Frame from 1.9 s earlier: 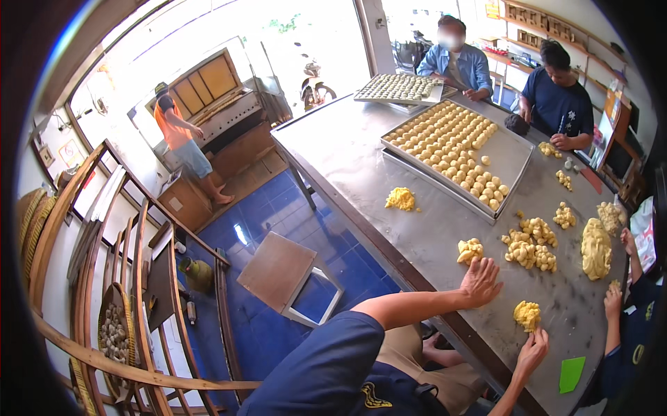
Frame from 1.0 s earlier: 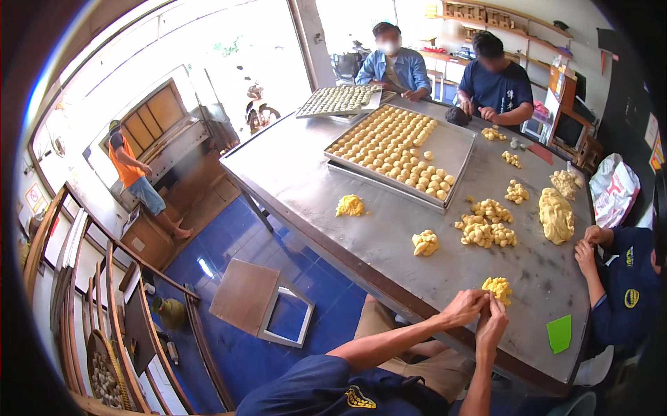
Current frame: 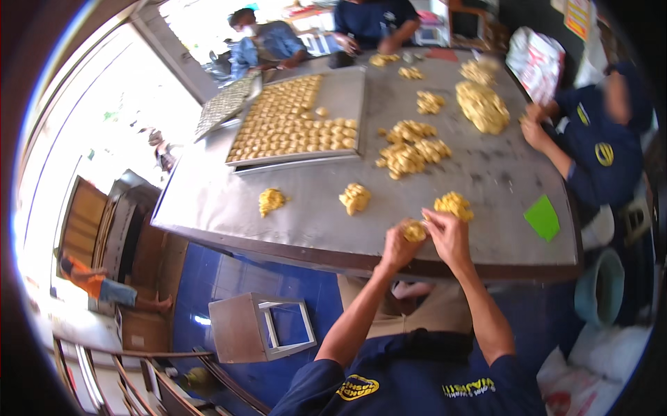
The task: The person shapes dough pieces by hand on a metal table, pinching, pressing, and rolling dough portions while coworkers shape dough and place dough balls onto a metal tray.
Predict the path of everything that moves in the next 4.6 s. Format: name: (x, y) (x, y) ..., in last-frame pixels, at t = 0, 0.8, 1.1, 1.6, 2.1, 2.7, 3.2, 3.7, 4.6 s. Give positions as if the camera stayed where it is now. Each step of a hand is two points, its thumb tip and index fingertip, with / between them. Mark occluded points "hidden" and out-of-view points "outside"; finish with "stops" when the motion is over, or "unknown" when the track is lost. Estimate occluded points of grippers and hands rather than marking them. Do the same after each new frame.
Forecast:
small pale dough piece: (414, 232) (401, 226) (393, 230) (393, 230) hidden hidden hidden hidden hidden
left hand: (426, 232)/(419, 224) (408, 223)/(408, 221) (395, 220)/(394, 219) (394, 192)/(389, 194) (347, 183)/(343, 173) (348, 173)/(346, 170) (416, 206)/(398, 198) (402, 205)/(398, 199) (401, 208)/(402, 211)
right hand: (420, 225)/(421, 212) (460, 226)/(464, 213) (459, 224)/(464, 213) (459, 227)/(457, 207) (456, 220)/(463, 201) (469, 222)/(470, 203) (470, 220)/(471, 206) (478, 225)/(477, 206) (479, 241)/(474, 224)

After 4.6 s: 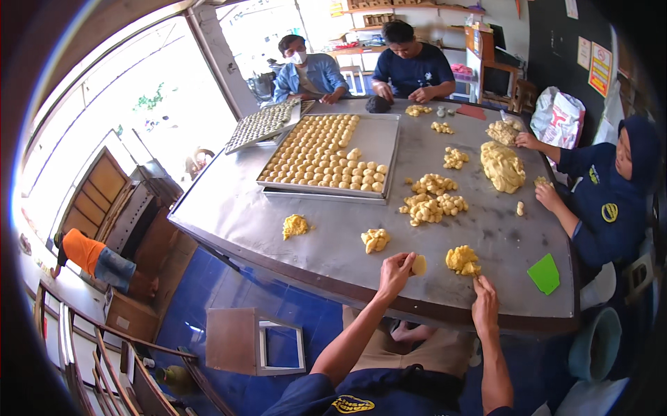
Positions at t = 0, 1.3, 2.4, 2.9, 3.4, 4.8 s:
small pale dough piece: (418, 265) hidden (403, 270) (406, 277) hidden hidden
left hand: (415, 253)/(416, 255) (437, 278)/(433, 275) (408, 238)/(405, 241) (401, 270)/(407, 262) (369, 241)/(363, 237) (372, 259)/(380, 245)
right hand: (482, 290)/(479, 274) (437, 271)/(439, 249) (469, 273)/(478, 253) (468, 272)/(479, 251) (469, 264)/(469, 263) (479, 268)/(478, 261)

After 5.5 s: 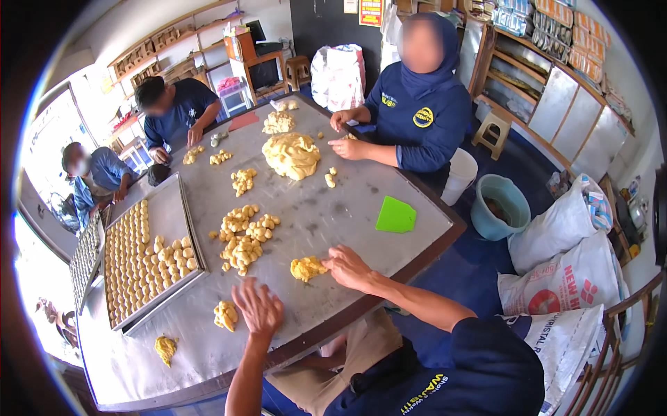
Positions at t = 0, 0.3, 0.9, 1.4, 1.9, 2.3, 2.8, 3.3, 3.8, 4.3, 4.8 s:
small pale dough piece: hidden (278, 328) (277, 327) (284, 318) (292, 308) (295, 307) (282, 308) (280, 311) (278, 314) (230, 297) hidden
left hand: (278, 296)/(268, 285) (273, 298)/(262, 292) (274, 323)/(267, 320) (292, 289)/(290, 286) (296, 305)/(287, 302) (303, 304)/(293, 300) (278, 297)/(286, 301) (283, 302)/(277, 299) (261, 282)/(256, 285) (248, 316)/(241, 304) (228, 322)/(219, 316)
right hand: (334, 265)/(329, 262) (347, 267)/(336, 248) (340, 266)/(336, 255) (307, 292)/(294, 278) (291, 308)/(283, 300) (292, 301)/(285, 287) (317, 270)/(309, 256) (324, 275)/(318, 260) (324, 277)/(317, 259) (318, 270)/(315, 252) (317, 271)/(314, 253)

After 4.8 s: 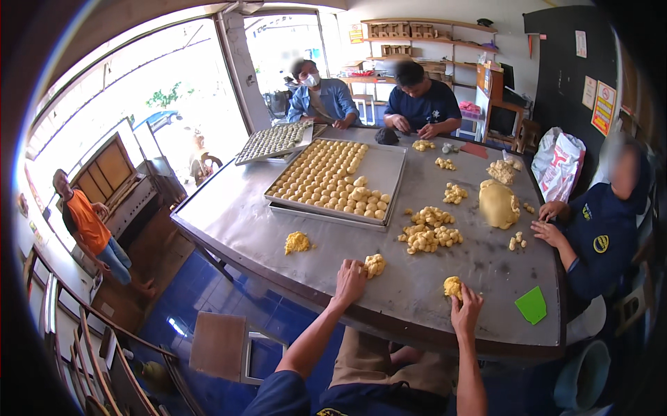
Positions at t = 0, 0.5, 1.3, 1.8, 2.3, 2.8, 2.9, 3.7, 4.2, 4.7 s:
small portion of yellow filling: hidden hidden hidden hidden hidden hidden hidden hidden (476, 299) (425, 294)
left hand: (362, 270)/(361, 261) (358, 264)/(358, 258) (359, 261)/(357, 258) (362, 259)/(358, 259) (364, 277)/(368, 269) (403, 300)/(399, 291) (406, 297)/(401, 289) (406, 280)/(403, 269) (393, 291)/(390, 286) (401, 289)/(400, 286)
right hand: (454, 294)/(463, 281) (453, 292)/(461, 279) (454, 294)/(463, 279) (458, 292)/(465, 277) (462, 292)/(465, 280) (467, 302)/(471, 289) (465, 304)/(469, 291) (471, 308)/(468, 295) (476, 306)/(475, 294) (426, 303)/(428, 287)

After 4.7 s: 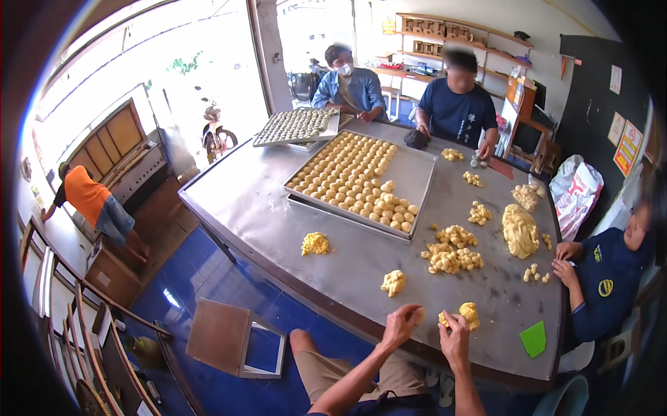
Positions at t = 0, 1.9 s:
left hand: (420, 308)/(419, 305) (217, 339)/(216, 342)
right hand: (442, 325)/(447, 310) (368, 293)/(372, 297)

